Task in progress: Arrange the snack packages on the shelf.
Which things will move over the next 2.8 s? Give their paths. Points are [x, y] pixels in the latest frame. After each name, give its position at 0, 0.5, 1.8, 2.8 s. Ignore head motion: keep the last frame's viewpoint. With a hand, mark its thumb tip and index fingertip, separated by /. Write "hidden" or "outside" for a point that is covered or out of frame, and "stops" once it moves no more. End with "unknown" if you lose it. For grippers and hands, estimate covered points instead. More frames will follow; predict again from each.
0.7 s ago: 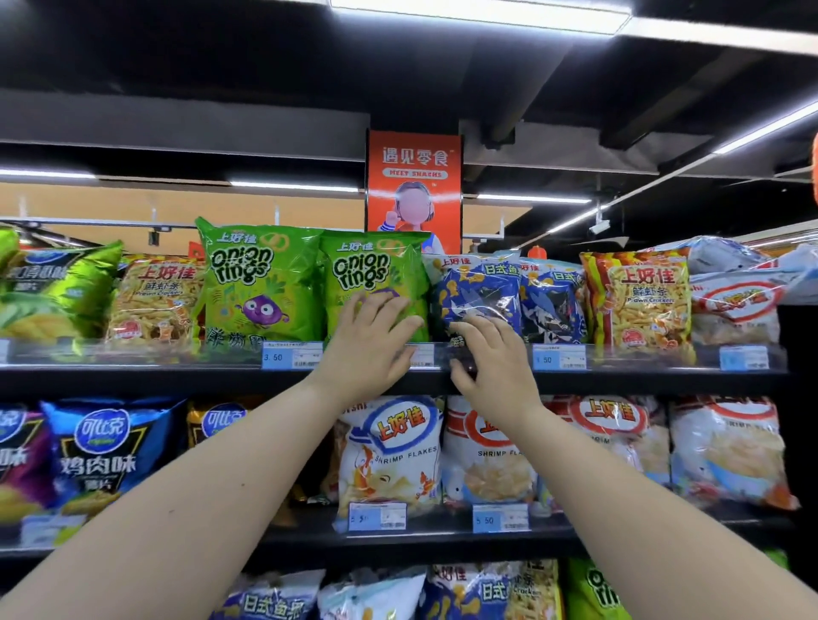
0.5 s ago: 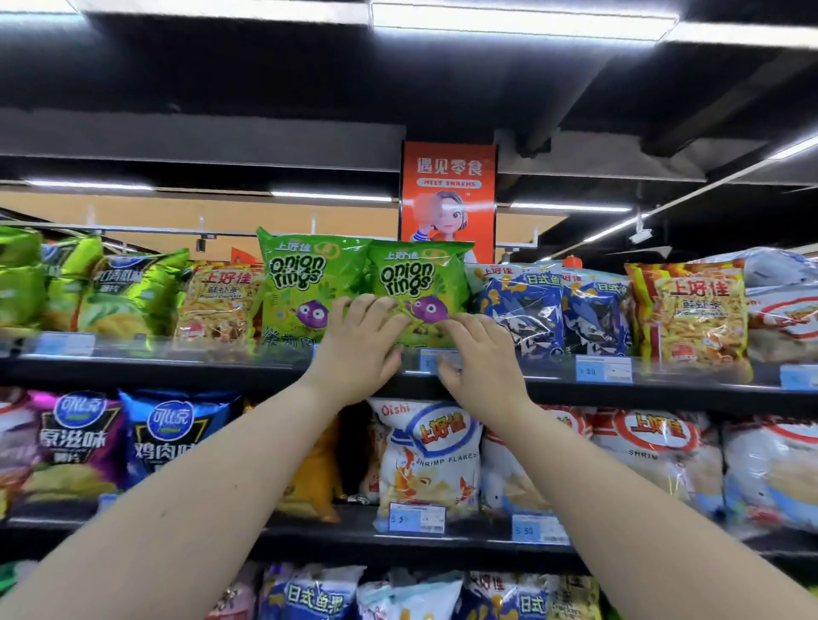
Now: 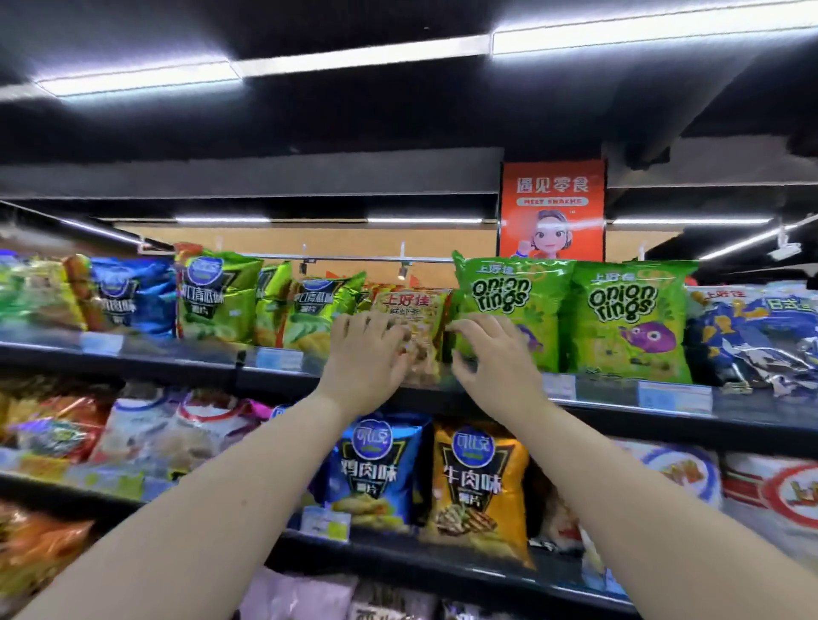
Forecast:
left hand: [397, 356]/[394, 340] [255, 319]/[262, 308] [218, 329]/[208, 275] [337, 330]/[347, 299]
right hand: [457, 360]/[453, 333] [309, 319]/[316, 295] [216, 313]/[262, 271] [374, 323]/[397, 292]

